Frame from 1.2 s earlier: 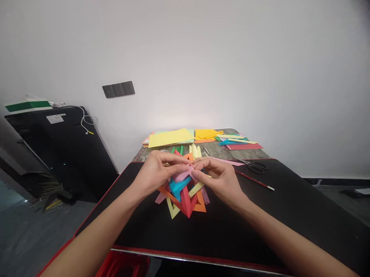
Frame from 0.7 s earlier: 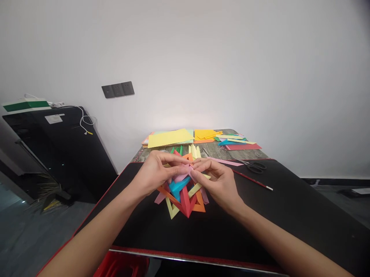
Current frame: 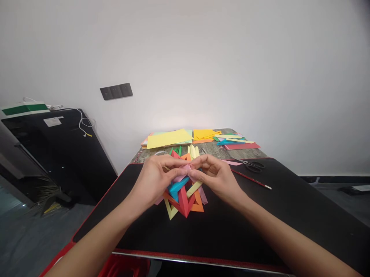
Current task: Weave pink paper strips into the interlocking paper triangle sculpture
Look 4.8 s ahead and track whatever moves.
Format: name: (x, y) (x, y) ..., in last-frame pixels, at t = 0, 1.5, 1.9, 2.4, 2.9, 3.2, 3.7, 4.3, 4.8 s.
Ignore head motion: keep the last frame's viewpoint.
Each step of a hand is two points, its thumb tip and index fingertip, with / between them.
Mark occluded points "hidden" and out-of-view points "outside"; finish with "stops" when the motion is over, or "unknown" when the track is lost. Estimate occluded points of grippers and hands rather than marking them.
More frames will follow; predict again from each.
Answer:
multicolored interlocking paper triangle sculpture: (182, 186) (171, 183) (170, 185) (172, 188) (172, 188) (173, 187) (174, 180) (174, 176) (178, 176)
left hand: (190, 169)/(194, 165) (172, 162)/(172, 163) (169, 165)/(170, 167) (171, 170)/(171, 172) (168, 172)/(167, 175) (170, 179)/(171, 171) (171, 167)/(172, 160) (168, 161)/(176, 159) (177, 162)/(178, 163)
right hand: (190, 172)/(193, 166) (167, 173)/(170, 165) (173, 168)/(173, 167) (178, 170)/(173, 168) (172, 172)/(168, 173) (173, 174)/(168, 170) (173, 164)/(172, 162) (181, 159)/(176, 158) (185, 163)/(178, 164)

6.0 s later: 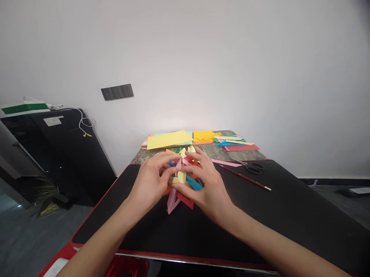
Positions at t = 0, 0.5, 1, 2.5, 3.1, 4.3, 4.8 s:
left hand: (174, 168)/(185, 159) (176, 170)/(184, 164) (176, 173)/(185, 164) (175, 175)/(187, 168) (176, 176)/(188, 168) (177, 180)/(190, 174) (179, 180)/(190, 176)
right hand: (176, 182)/(177, 171) (186, 172)/(185, 174) (184, 168)/(180, 168) (185, 172)/(180, 174) (186, 172)/(181, 176) (185, 177)/(183, 176) (182, 178)/(182, 178)

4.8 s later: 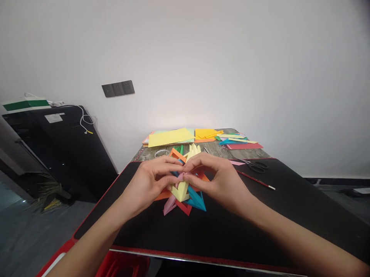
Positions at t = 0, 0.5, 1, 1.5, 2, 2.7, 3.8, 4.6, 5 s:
right hand: (185, 175)/(185, 175) (186, 178)/(185, 176) (189, 177)/(184, 175) (188, 179)/(185, 177) (193, 184)/(194, 188) (185, 180)/(188, 182) (184, 182)/(187, 181) (185, 183)/(186, 184) (186, 184)/(187, 185)

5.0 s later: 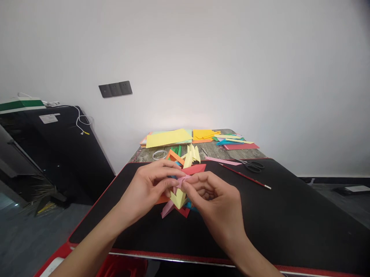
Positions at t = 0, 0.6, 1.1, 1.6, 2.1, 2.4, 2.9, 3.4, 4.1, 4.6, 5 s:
multicolored interlocking paper triangle sculpture: (179, 186) (182, 188) (182, 187) (177, 172) (178, 154) stops
left hand: (177, 179)/(190, 179) (183, 181)/(193, 180) (182, 181)/(191, 181) (180, 158)/(186, 156) (179, 142)/(183, 141) (180, 145)/(183, 144) (181, 145)/(184, 143) (181, 145)/(184, 144) (182, 145)/(184, 145) (182, 146)/(185, 144) (182, 142)/(184, 142)
right hand: (183, 184)/(185, 185) (188, 181)/(188, 182) (185, 180)/(186, 182) (180, 156)/(184, 159) (179, 141)/(183, 142) (180, 145)/(183, 142) (181, 146)/(185, 143) (181, 150)/(186, 145) (183, 149)/(185, 145) (184, 146)/(185, 145) (185, 145)/(183, 145)

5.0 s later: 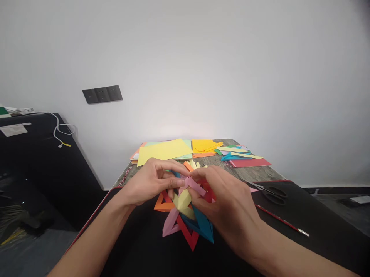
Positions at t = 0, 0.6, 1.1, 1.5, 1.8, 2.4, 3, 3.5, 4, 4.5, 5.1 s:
multicolored interlocking paper triangle sculpture: (188, 204) (188, 204) (190, 205) (191, 206) (191, 207) (192, 207) (195, 208) (197, 209) stops
left hand: (190, 182)/(192, 179) (189, 182)/(192, 179) (194, 186)/(195, 182) (194, 186)/(196, 185) (197, 189)/(198, 189) (197, 187)/(199, 186) (201, 188)/(203, 189) (199, 190)/(204, 191) (200, 190)/(204, 192) (204, 194)/(205, 191) (205, 190)/(205, 192)
right hand: (194, 185)/(191, 185) (196, 183)/(188, 181) (195, 184)/(191, 190) (192, 184)/(189, 189) (195, 186)/(191, 192) (193, 187)/(193, 188) (195, 195)/(196, 189) (195, 198)/(197, 194) (200, 197)/(197, 195) (201, 193)/(198, 193) (198, 196)/(198, 192)

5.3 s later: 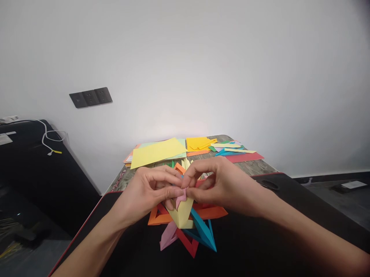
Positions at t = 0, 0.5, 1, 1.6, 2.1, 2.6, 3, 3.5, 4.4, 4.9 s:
left hand: (191, 193)/(191, 195) (195, 193)/(196, 192) (190, 189)/(197, 190) (193, 190)/(199, 190) (193, 191)/(196, 194) (192, 190)/(199, 192) (191, 188)/(200, 192) (192, 189)/(199, 192) (190, 187)/(194, 182) (196, 192)/(188, 188)
right hand: (186, 196)/(185, 194) (193, 193)/(186, 194) (194, 197)/(186, 192) (192, 195)/(187, 190) (190, 196)/(187, 196) (194, 192)/(186, 192) (193, 191)/(186, 191) (192, 195)/(188, 193) (190, 186)/(191, 187) (190, 185)/(190, 193)

